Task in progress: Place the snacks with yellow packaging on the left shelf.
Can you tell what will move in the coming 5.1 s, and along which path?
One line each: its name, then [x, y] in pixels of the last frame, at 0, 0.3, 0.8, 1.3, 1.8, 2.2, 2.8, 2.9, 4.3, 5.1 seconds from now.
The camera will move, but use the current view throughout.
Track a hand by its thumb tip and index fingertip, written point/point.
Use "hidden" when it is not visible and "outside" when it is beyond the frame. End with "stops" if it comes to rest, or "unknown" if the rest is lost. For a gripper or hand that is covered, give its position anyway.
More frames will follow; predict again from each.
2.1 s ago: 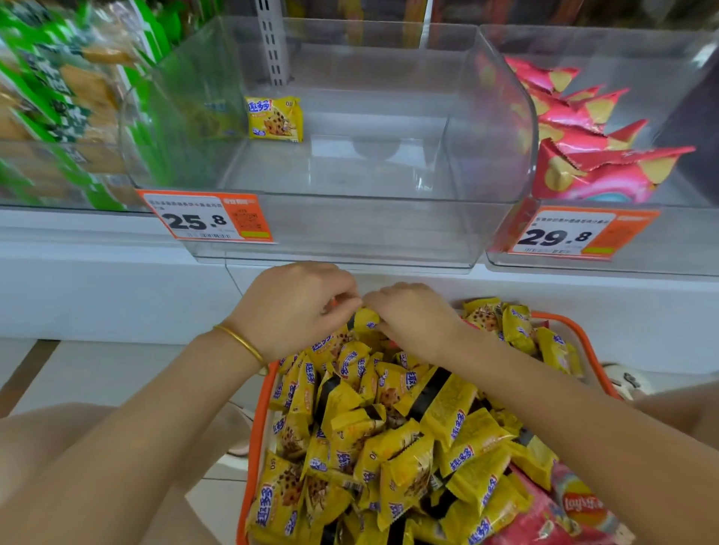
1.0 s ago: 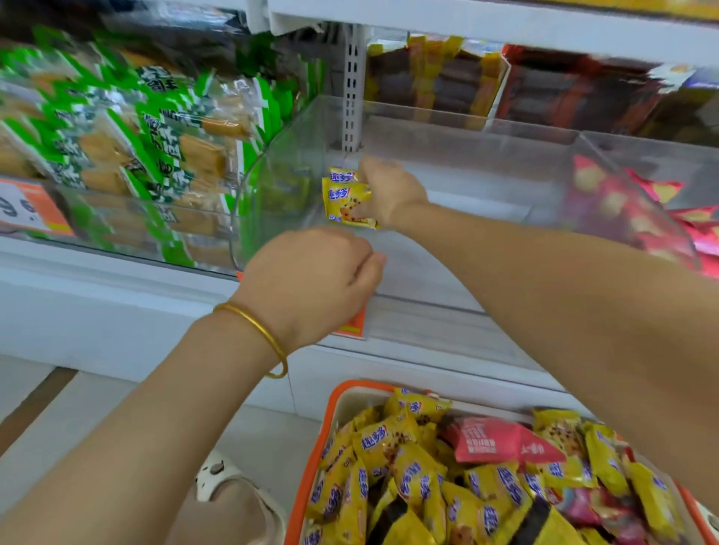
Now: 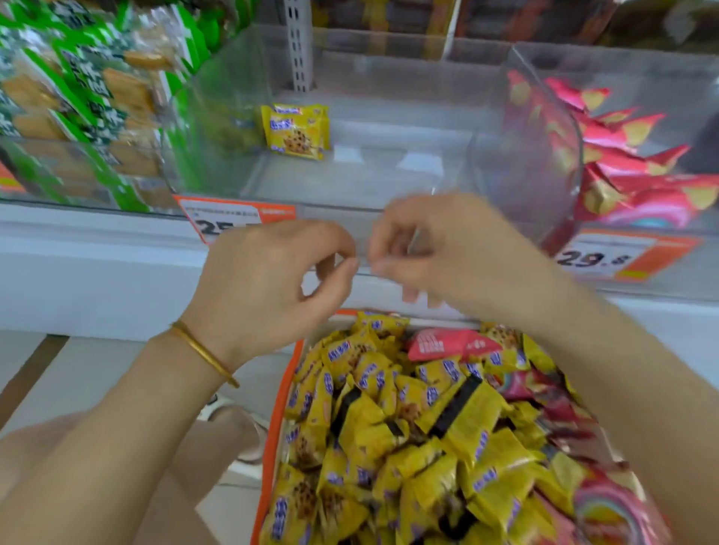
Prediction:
yellow cookie packet: [463, 414] [463, 414] [466, 377] [427, 313] [329, 131] [285, 136] [292, 133] stops
yellow cookie packet: hidden hidden hidden [448, 386] [448, 386] [448, 386] [448, 386] [448, 386] [449, 233] [279, 148]
left hand: [349, 254]/[348, 262] [393, 327]/[382, 332] [462, 420]/[463, 347] [422, 313]/[415, 293] [305, 163]/[290, 184] [300, 167]/[282, 196] [315, 170]/[304, 174] [347, 204]/[336, 209] [425, 212]/[429, 213] [294, 172]/[277, 204]
right hand: [371, 265]/[367, 262] [436, 396]/[430, 356] [450, 342]/[462, 342] [469, 298]/[440, 299] [325, 138]/[347, 103] [294, 131]/[305, 100] [333, 113]/[323, 83] [347, 126]/[338, 102] [452, 272]/[462, 215] [285, 155]/[289, 124]

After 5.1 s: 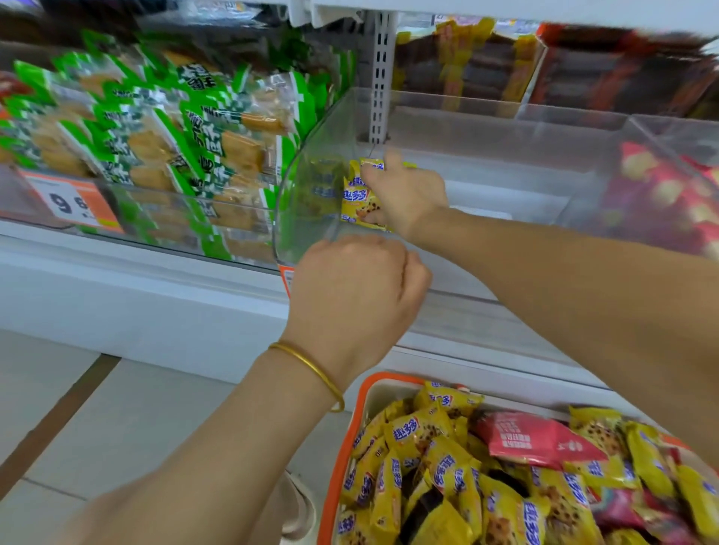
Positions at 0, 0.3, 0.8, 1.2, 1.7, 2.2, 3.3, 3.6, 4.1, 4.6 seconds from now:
yellow cookie packet: [363, 203] [364, 204] [384, 207] [384, 207] [384, 207] [384, 207] [384, 207] [384, 207] [384, 207] hidden
yellow cookie packet: [511, 515] [511, 515] [511, 515] [518, 536] [566, 420] [426, 204] [366, 206] stops
yellow cookie packet: hidden hidden [446, 469] [446, 469] [446, 469] [446, 469] [446, 469] [453, 474] [484, 447] [513, 217]
left hand: [410, 250]/[388, 283] [405, 246]/[384, 280] [505, 350]/[465, 359] [546, 446]/[504, 432] [579, 426]/[545, 402] [419, 239]/[386, 263] [451, 270]/[437, 275] [493, 375]/[490, 371] [504, 422]/[501, 370] [445, 198]/[440, 187]
right hand: [369, 212]/[376, 182] [368, 217]/[379, 173] [521, 397]/[532, 399] [498, 513]/[545, 505] [576, 443]/[581, 389] [433, 213]/[442, 183] [465, 224]/[462, 208] [449, 438]/[481, 462] [488, 445]/[512, 436] [497, 241]/[529, 213]

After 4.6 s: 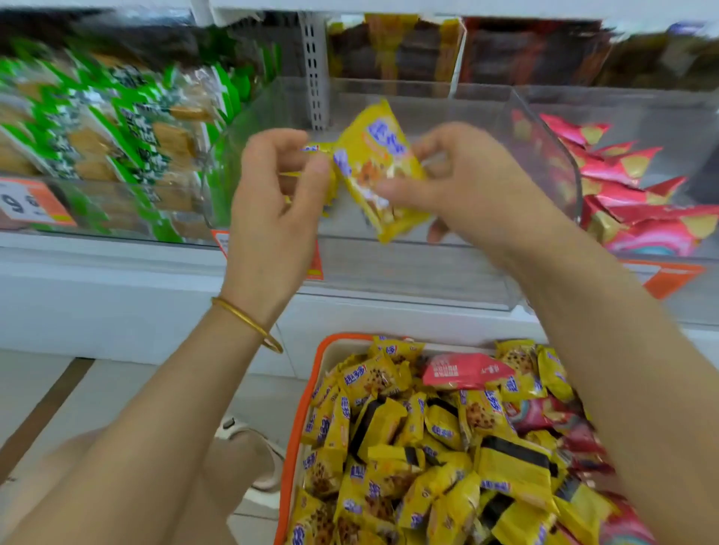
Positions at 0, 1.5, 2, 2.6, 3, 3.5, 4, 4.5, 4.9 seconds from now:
yellow cookie packet: [380, 169] [300, 203] [300, 203] [300, 203] [300, 203] hidden hidden hidden hidden
yellow cookie packet: [413, 418] [413, 418] [411, 421] [440, 401] [433, 286] [299, 203] [288, 206] [296, 212] [296, 212]
yellow cookie packet: hidden [389, 457] [389, 457] [389, 457] [389, 457] [389, 457] [389, 457] [389, 457] [392, 409]
left hand: [320, 156]/[318, 148] [309, 216]/[307, 228] [376, 313]/[373, 325] [419, 354]/[421, 328] [421, 267]/[414, 263] [310, 204]/[286, 247] [310, 210]/[294, 246] [366, 288]/[364, 301] [404, 333]/[396, 335]
right hand: [367, 187]/[399, 166] [331, 163]/[328, 146] [396, 395]/[397, 378] [455, 387]/[434, 365] [429, 301]/[435, 262] [311, 210]/[309, 180] [301, 219]/[307, 178] [373, 391]/[380, 382] [394, 388]/[416, 385]

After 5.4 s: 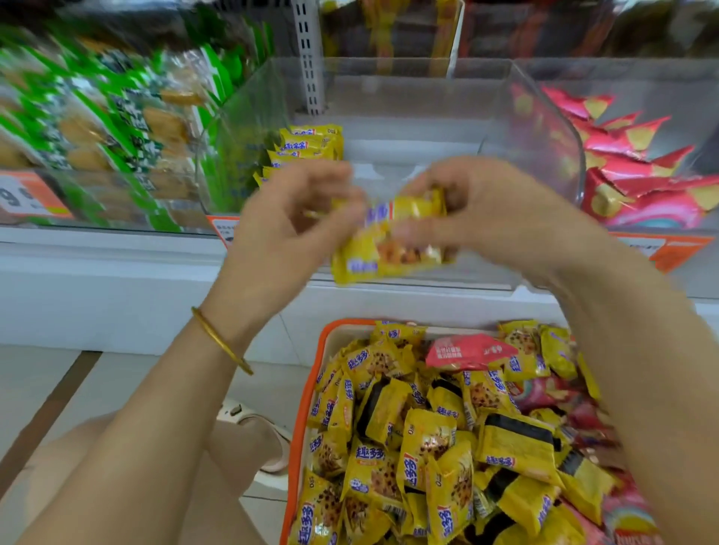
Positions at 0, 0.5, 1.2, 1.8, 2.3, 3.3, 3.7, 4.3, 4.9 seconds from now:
yellow cookie packet: [389, 238] [283, 197] [291, 202] [292, 198] [292, 198] [292, 198] [292, 198] [292, 198] hidden
yellow cookie packet: [425, 447] [425, 447] [425, 447] [412, 414] [387, 204] [289, 208] [289, 208] [289, 208] hidden
yellow cookie packet: [384, 410] [384, 410] [384, 410] [384, 410] [384, 410] [384, 410] [387, 412] [388, 300] [282, 206]
left hand: [375, 207]/[356, 178] [221, 200]/[244, 180] [254, 212]/[275, 193] [412, 336]/[415, 329] [359, 196]/[336, 160] [328, 236]/[341, 234] [392, 311]/[383, 318] [382, 296]/[388, 263] [236, 217]/[255, 167]
right hand: [384, 236]/[393, 218] [289, 206]/[297, 172] [306, 192]/[312, 156] [421, 396]/[446, 391] [376, 193]/[383, 175] [365, 299]/[372, 293] [386, 378]/[394, 361] [406, 264]/[405, 280] [306, 204]/[312, 203]

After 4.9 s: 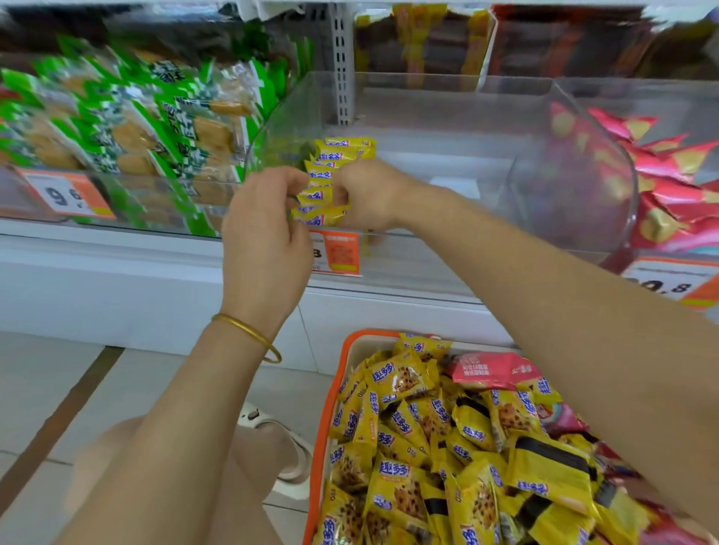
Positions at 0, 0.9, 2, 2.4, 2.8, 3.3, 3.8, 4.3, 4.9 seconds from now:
yellow cookie packet: [321, 216] [336, 221] hidden hidden hidden hidden hidden hidden hidden
yellow cookie packet: [401, 378] [387, 375] [360, 227] [356, 240] [355, 239] [353, 237] [333, 224] [335, 223] [324, 217]
left hand: [281, 226]/[301, 178] [384, 289]/[407, 288] [314, 176]/[320, 130] [318, 201]/[331, 203] [331, 205]/[315, 236] [326, 199]/[303, 233] [292, 202]/[310, 194] [306, 203]/[315, 198] [426, 320]/[429, 326]
right hand: [343, 215]/[348, 214] [398, 368]/[388, 345] [354, 221]/[355, 199] [339, 224]/[343, 234] [333, 223]/[338, 236] [360, 220]/[352, 230] [352, 245]/[341, 249] [356, 234]/[339, 241] [457, 393]/[446, 388]

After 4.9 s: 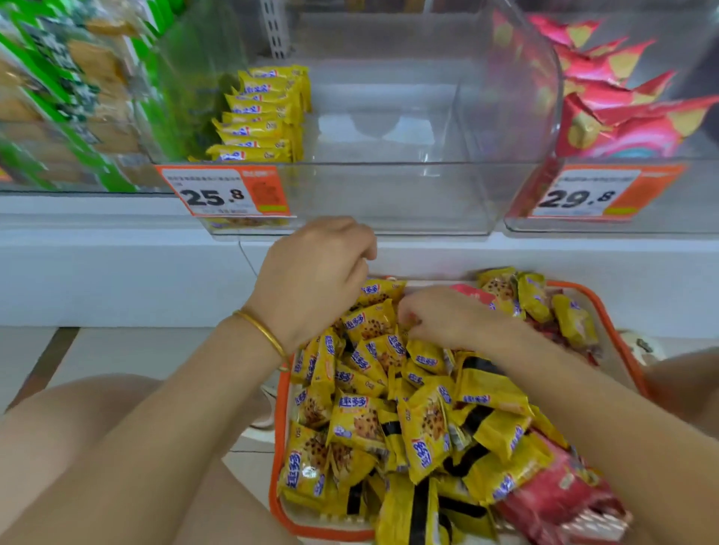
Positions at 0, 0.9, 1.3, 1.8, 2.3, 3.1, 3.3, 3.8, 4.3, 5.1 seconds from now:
yellow cookie packet: [429, 354] [417, 298] [369, 51] [337, 96] [333, 93] stops
yellow cookie packet: [490, 384] [490, 384] [490, 384] [490, 384] [490, 384] [490, 384] [502, 380] [474, 338] [433, 209] [329, 99]
left hand: [357, 254]/[367, 262] [411, 273]/[405, 272] [296, 50]/[289, 42] [319, 160]/[304, 159] [327, 144]/[309, 163] [403, 268]/[405, 274] [423, 281]/[421, 287] [454, 348]/[459, 309] [434, 198]/[414, 171] [327, 133]/[323, 124]
right hand: [408, 327]/[398, 324] [425, 256]/[425, 245] [353, 59]/[380, 51] [345, 91]/[347, 70] [346, 83]/[342, 41] [459, 338]/[474, 327] [466, 371]/[467, 341] [437, 322]/[420, 329] [456, 220]/[433, 213] [344, 98]/[349, 70]

